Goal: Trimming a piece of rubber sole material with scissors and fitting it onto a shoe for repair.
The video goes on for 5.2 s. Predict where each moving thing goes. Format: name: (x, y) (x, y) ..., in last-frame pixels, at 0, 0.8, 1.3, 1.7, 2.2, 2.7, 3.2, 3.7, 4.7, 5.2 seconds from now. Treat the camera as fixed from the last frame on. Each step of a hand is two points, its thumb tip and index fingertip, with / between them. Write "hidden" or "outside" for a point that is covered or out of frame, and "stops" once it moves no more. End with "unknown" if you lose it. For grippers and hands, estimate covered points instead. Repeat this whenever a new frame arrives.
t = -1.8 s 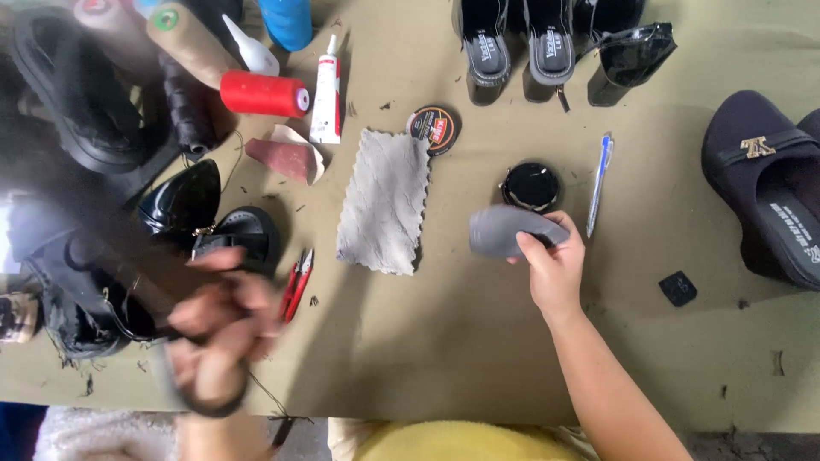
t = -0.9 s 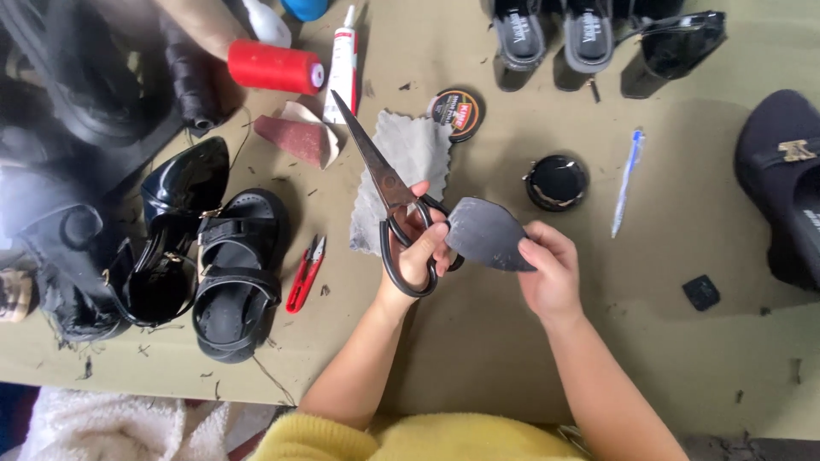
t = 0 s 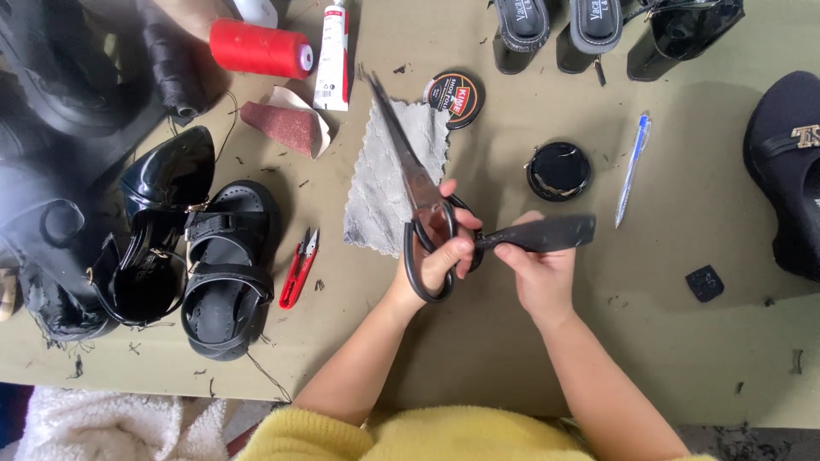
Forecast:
large rusty scissors with black handles: (422, 195) (434, 197) (431, 197) (468, 221) (460, 213) (461, 215) (460, 218) stops
black rubber sole piece: (541, 234) (493, 279) (573, 157) (581, 152) (567, 155) (562, 156) (568, 160) (566, 165) (566, 165) (561, 170)
left hand: (469, 237)/(454, 183) (465, 242)/(456, 189) (445, 246)/(446, 188) (442, 254)/(450, 191) (436, 258)/(436, 188) (437, 259)/(439, 189) (440, 261)/(441, 191) (441, 261)/(443, 190) (434, 258)/(445, 192) (441, 262)/(442, 192)
right hand: (491, 242)/(506, 238) (490, 284)/(489, 275) (547, 159)/(550, 140) (533, 156)/(541, 126) (522, 167)/(540, 149) (512, 171)/(531, 148) (515, 171)/(531, 154) (507, 176)/(524, 168) (509, 176)/(527, 172) (504, 184)/(521, 183)

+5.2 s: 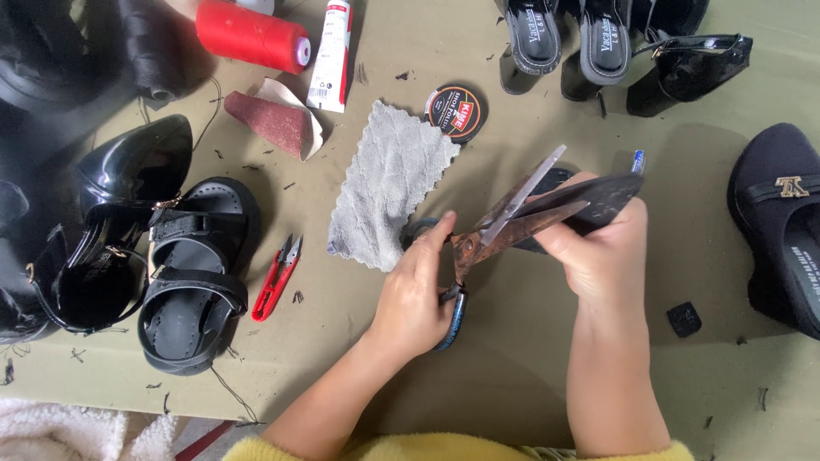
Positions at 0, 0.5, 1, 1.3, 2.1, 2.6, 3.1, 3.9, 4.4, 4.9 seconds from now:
black rubber sole piece: (580, 206) (576, 213) (579, 215) (580, 217) (571, 217) (566, 225) (567, 225) (560, 221) stops
left hand: (440, 286)/(452, 215) (433, 282)/(447, 214) (433, 278)/(455, 215) (435, 276)/(458, 218) (434, 289)/(453, 218) (426, 291)/(451, 219) (423, 295)/(455, 222) (445, 293)/(455, 216) (438, 288)/(451, 217) (445, 276)/(459, 217)
right hand: (518, 214)/(537, 215) (510, 221)/(526, 220) (514, 221)/(529, 219) (523, 226)/(533, 223) (531, 221)/(540, 211) (536, 238)/(531, 223) (531, 226)/(534, 222) (515, 219)/(532, 226) (510, 225)/(523, 228) (512, 217)/(523, 224)

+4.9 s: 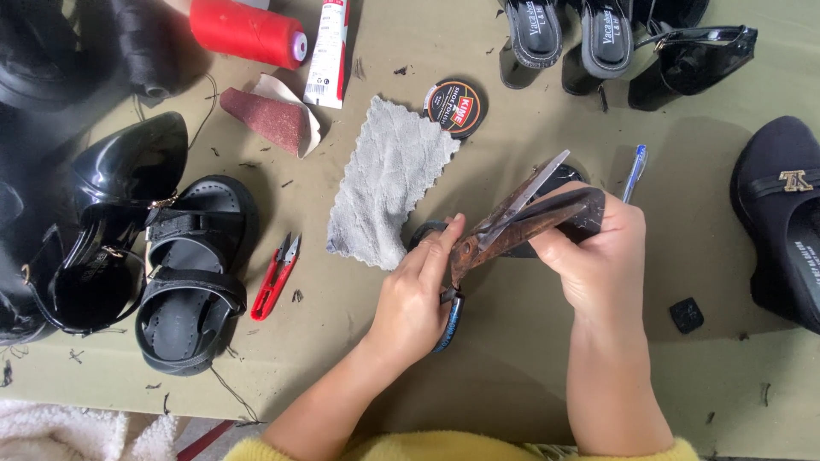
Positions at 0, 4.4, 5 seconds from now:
black rubber sole piece: (555, 219) (515, 193) (521, 196)
left hand: (445, 273)/(458, 214) (434, 291)/(470, 231) (439, 293)/(472, 233)

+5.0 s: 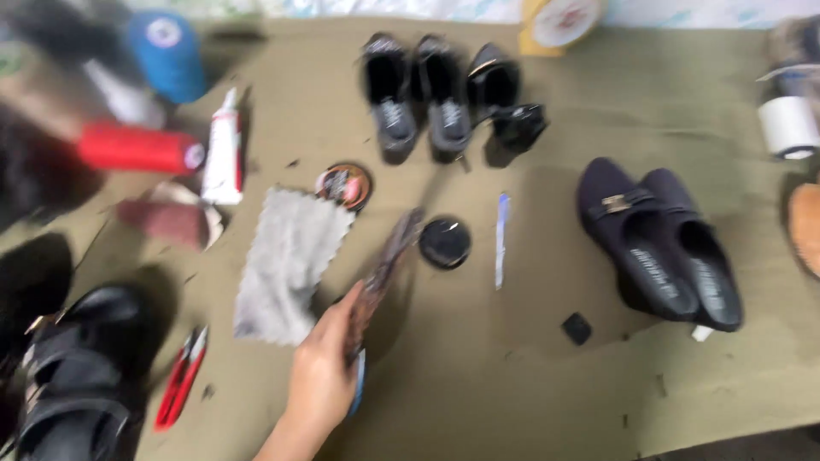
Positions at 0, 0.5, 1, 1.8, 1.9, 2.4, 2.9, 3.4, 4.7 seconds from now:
black rubber sole piece: (397, 250) (399, 248) (422, 257) (408, 267) stops
left hand: (341, 352)/(358, 290) (349, 340)/(366, 281) (339, 352)/(355, 279) (341, 352)/(342, 276) (343, 350)/(342, 275) (335, 357)/(343, 279) (331, 357)/(348, 281) stops

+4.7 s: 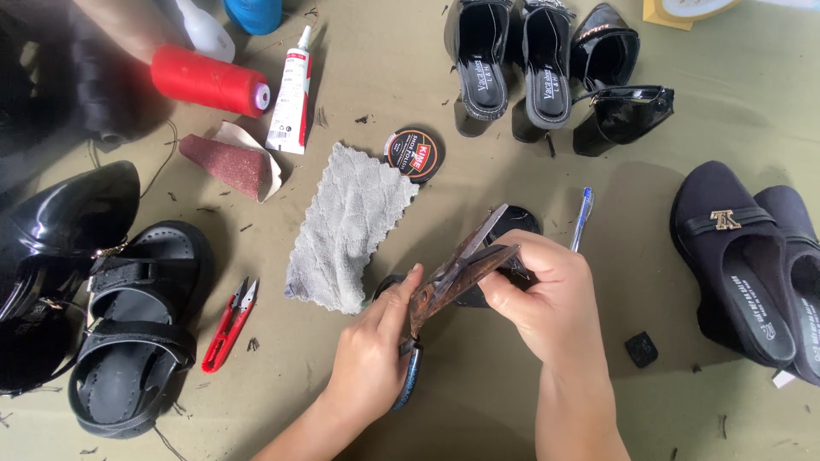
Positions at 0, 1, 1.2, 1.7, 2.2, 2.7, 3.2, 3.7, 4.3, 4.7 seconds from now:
black rubber sole piece: (491, 271) (485, 275) (481, 276) (485, 279) (485, 278) (480, 286) (479, 285) (482, 279) (472, 279) (474, 278)
right hand: (488, 275)/(473, 280) (491, 280)/(477, 281) (494, 287)/(479, 289) (488, 277)/(472, 281) (497, 264)/(486, 261) (488, 272)/(481, 269) (487, 274)/(484, 278) (489, 264)/(492, 273) (475, 266)/(466, 269) (478, 271)/(468, 275)

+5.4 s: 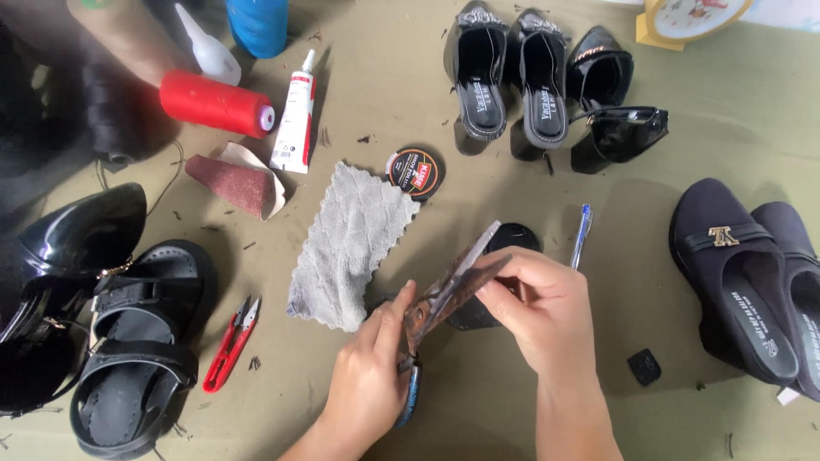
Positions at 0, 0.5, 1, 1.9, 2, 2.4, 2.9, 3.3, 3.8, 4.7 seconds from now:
large rusty scissors with black handles: (422, 318) (423, 319) (427, 321) (409, 308) (413, 307) (424, 311) (428, 318) (433, 321) (441, 327) (451, 337)
black rubber sole piece: (474, 298) (472, 307) (486, 302) (484, 293) (489, 292) (507, 304) (510, 309) (523, 308) (542, 308) (566, 312)
left hand: (388, 363)/(407, 285) (386, 361)/(404, 286) (387, 362)/(413, 290) (392, 342)/(404, 279) (387, 343)/(403, 278) (390, 360)/(406, 280) (394, 361)/(411, 284) (394, 371)/(418, 289) (397, 374)/(426, 297) (407, 376)/(438, 299)
right hand: (482, 282)/(473, 285) (473, 288)/(460, 288) (489, 289)/(471, 292) (485, 321)/(465, 267) (481, 309)/(483, 252) (494, 317)/(497, 272) (496, 319)/(495, 280) (509, 315)/(506, 283) (529, 313)/(520, 285) (552, 319)/(528, 289)

